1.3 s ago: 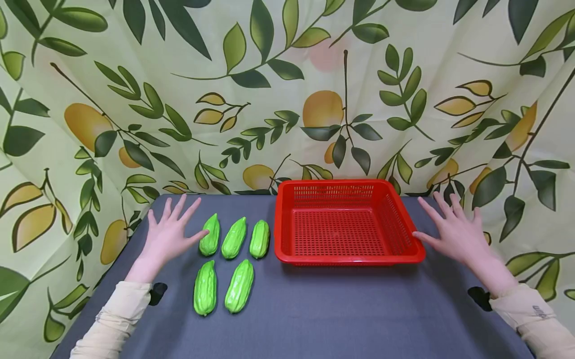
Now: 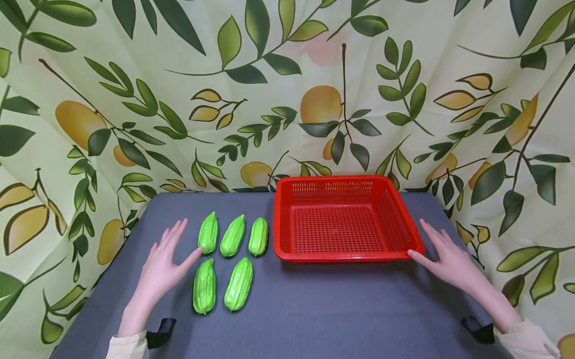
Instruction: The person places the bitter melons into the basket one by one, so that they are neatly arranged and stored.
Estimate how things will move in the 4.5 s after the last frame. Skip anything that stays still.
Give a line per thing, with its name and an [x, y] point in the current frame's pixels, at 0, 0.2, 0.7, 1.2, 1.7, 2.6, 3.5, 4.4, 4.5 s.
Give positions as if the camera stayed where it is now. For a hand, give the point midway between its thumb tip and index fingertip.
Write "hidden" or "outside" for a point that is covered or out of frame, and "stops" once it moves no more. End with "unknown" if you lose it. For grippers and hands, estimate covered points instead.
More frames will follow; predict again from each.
green bitter melon: [205, 287] [205, 287] [205, 287] [205, 287] [205, 287] [206, 286] [206, 266] [227, 233] [231, 230]
left hand: [194, 236] [191, 240] [190, 249] [187, 261] [191, 276] [203, 282] [201, 261] [225, 230] [228, 227]

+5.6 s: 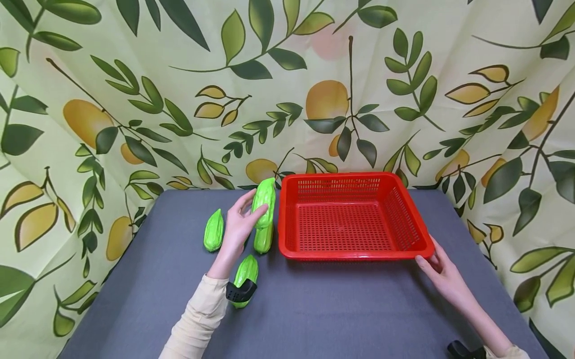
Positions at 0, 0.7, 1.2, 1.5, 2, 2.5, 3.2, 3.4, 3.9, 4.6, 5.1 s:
green bitter melon: [264, 202] [283, 193] [293, 185] [302, 176] [313, 176] [318, 185] [315, 198] [313, 200] [311, 204] [309, 209] [307, 212]
left hand: [263, 198] [285, 186] [296, 178] [305, 169] [317, 169] [323, 179] [321, 192] [319, 194] [317, 198] [316, 206] [313, 212]

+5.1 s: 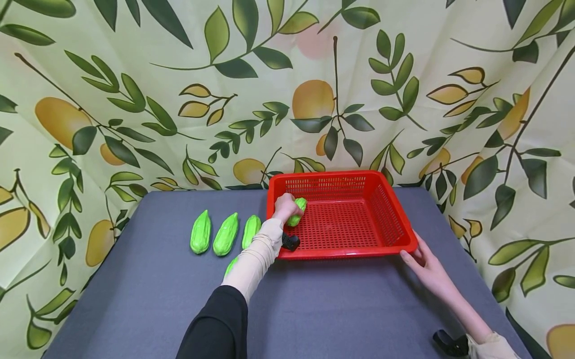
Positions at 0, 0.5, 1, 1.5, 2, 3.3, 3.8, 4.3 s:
left hand: [301, 211] [299, 210] [306, 197] [311, 191] [311, 187] [282, 186] [263, 198] [241, 216]

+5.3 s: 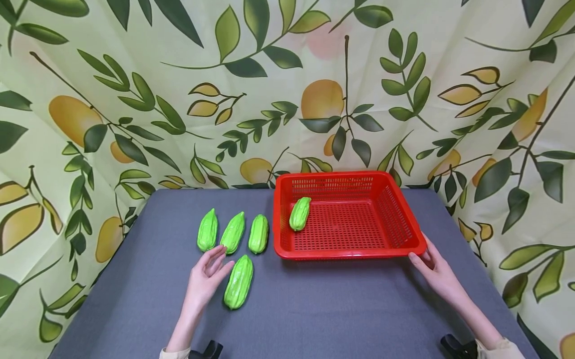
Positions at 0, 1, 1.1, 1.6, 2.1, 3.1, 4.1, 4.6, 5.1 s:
green bitter melon: [239, 282] [238, 282] [237, 282] [236, 281] [237, 280] [237, 250] [259, 220] [264, 213] [272, 204]
left hand: [229, 257] [237, 277] [237, 279] [240, 281] [240, 280] [241, 250] [264, 217] [267, 210] [275, 200]

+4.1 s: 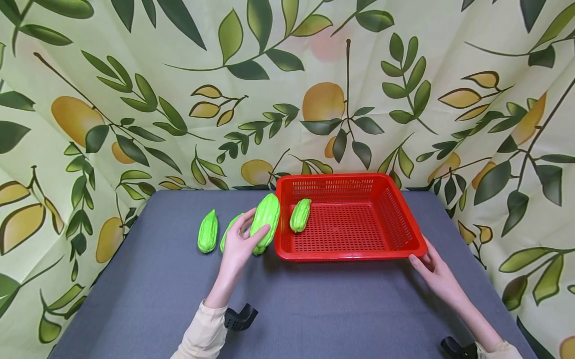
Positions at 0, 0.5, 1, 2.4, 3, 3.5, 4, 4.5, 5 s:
green bitter melon: [265, 220] [269, 214] [276, 205] [297, 187] [303, 183] [306, 178] [309, 177] [320, 177] [324, 184]
left hand: [265, 219] [268, 211] [276, 201] [298, 182] [305, 178] [308, 173] [313, 171] [324, 172] [329, 180]

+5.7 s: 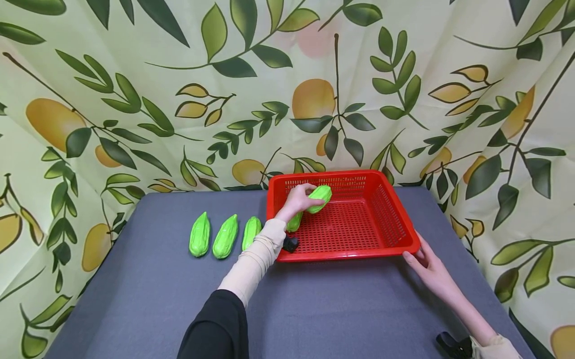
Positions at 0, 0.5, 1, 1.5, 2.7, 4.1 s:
green bitter melon: [318, 198] [316, 205] [315, 208] [315, 210] stops
left hand: [324, 196] [323, 202] [323, 206] [322, 210] [322, 203] [320, 176]

